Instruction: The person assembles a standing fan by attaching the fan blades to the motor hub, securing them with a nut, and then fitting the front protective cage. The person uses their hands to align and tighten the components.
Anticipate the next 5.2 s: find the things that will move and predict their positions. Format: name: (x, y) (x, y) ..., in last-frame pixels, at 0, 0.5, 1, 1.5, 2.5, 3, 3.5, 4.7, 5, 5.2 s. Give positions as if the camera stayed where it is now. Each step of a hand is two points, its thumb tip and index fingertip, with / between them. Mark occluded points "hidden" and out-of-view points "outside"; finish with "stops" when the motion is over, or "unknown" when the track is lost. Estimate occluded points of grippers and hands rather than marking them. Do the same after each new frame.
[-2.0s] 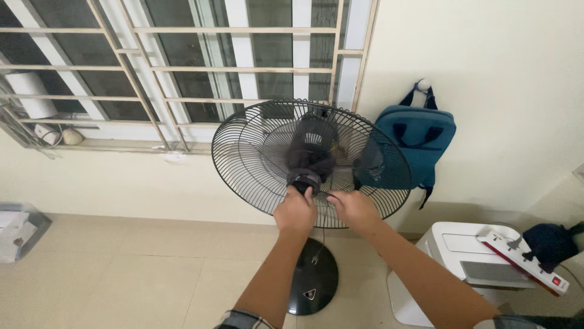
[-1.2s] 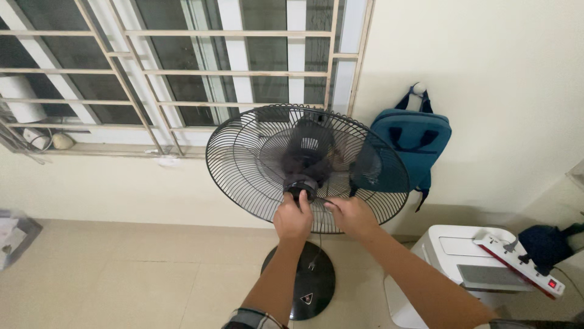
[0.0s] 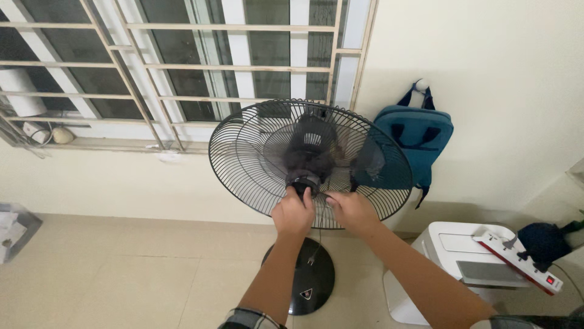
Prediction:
left hand: (309, 190)/(295, 196) (311, 189)/(293, 193) (308, 187)/(294, 191) (309, 189)/(296, 195) (306, 189)/(290, 192) (309, 191)/(290, 191) (303, 186)/(292, 193) stops
right hand: (329, 201)/(326, 194) (328, 199)/(325, 192) (328, 198)/(324, 191) (328, 200)/(327, 193) (318, 175)/(311, 159) (324, 177)/(316, 151) (335, 186)/(342, 184) (337, 194)/(345, 191) (340, 194)/(346, 190) (344, 197)/(349, 191)

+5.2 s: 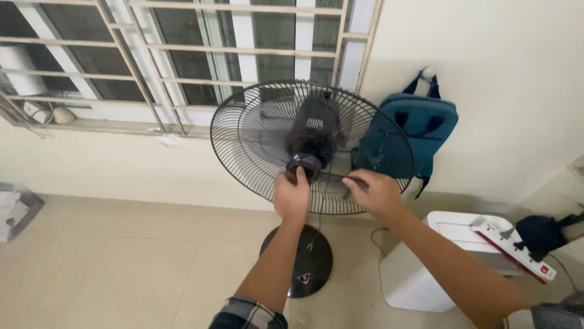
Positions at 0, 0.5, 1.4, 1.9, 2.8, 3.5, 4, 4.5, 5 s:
left hand: (300, 170)/(292, 179) (284, 130)/(239, 119) (276, 172)/(265, 176) (302, 175)/(292, 179) (303, 172)/(297, 179) (292, 172)/(276, 174) (286, 141)/(288, 112) (265, 158)/(261, 125) (261, 202)/(247, 202)
right hand: (344, 181)/(349, 176) (353, 128)/(359, 112) (369, 150)/(374, 143) (353, 148)/(368, 121) (361, 153)/(373, 154) (367, 159)/(379, 142) (370, 154)/(376, 142) (373, 163)/(391, 129) (379, 168)/(396, 140)

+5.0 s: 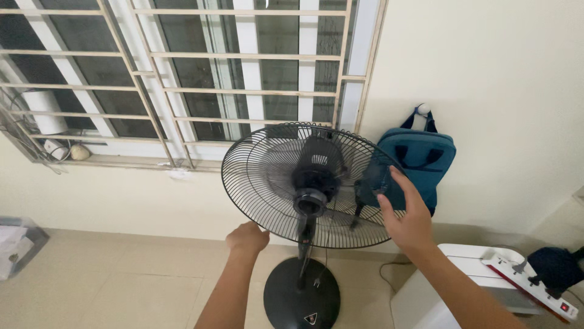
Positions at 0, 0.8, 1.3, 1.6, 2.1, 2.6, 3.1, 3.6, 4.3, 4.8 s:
left hand: (267, 233)/(254, 233) (298, 185)/(270, 152) (281, 164)/(277, 148) (246, 173)/(243, 167) (230, 231)/(223, 235) (235, 192)/(231, 190) (248, 190)/(242, 189) (247, 182)/(248, 181) (285, 182)/(269, 167) (283, 206)/(289, 216)
right hand: (380, 198)/(394, 172) (396, 219)/(407, 199) (380, 218)/(385, 202) (391, 211)/(392, 199) (419, 212)/(406, 196) (400, 214)/(402, 199) (386, 211)/(392, 202) (385, 205)/(385, 201) (404, 197)/(399, 188) (416, 193)/(409, 178)

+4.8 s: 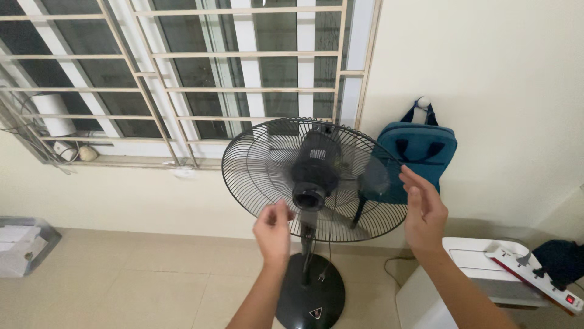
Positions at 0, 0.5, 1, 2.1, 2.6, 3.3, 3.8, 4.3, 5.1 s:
left hand: (282, 201)/(289, 211) (238, 197)/(223, 201) (250, 188)/(231, 194) (333, 217)/(336, 216) (269, 188)/(247, 193) (293, 178)/(270, 160) (254, 156)/(222, 130) (243, 144)/(243, 141) (248, 142)/(249, 143)
right hand: (412, 186)/(406, 171) (402, 194)/(403, 177) (379, 203)/(387, 191) (396, 202)/(405, 186) (368, 206)/(393, 179) (383, 195)/(401, 176) (383, 189)/(400, 170) (398, 175)/(395, 170) (396, 172)/(391, 170)

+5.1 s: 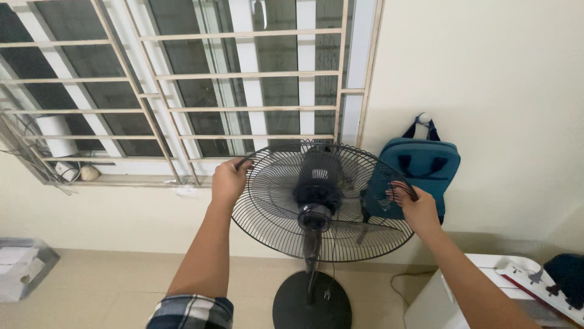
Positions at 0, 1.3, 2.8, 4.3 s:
left hand: (248, 162)/(249, 163) (281, 198)/(278, 200) (318, 224)/(307, 223) (315, 222)/(305, 226)
right hand: (399, 189)/(393, 187) (368, 235)/(366, 228) stops

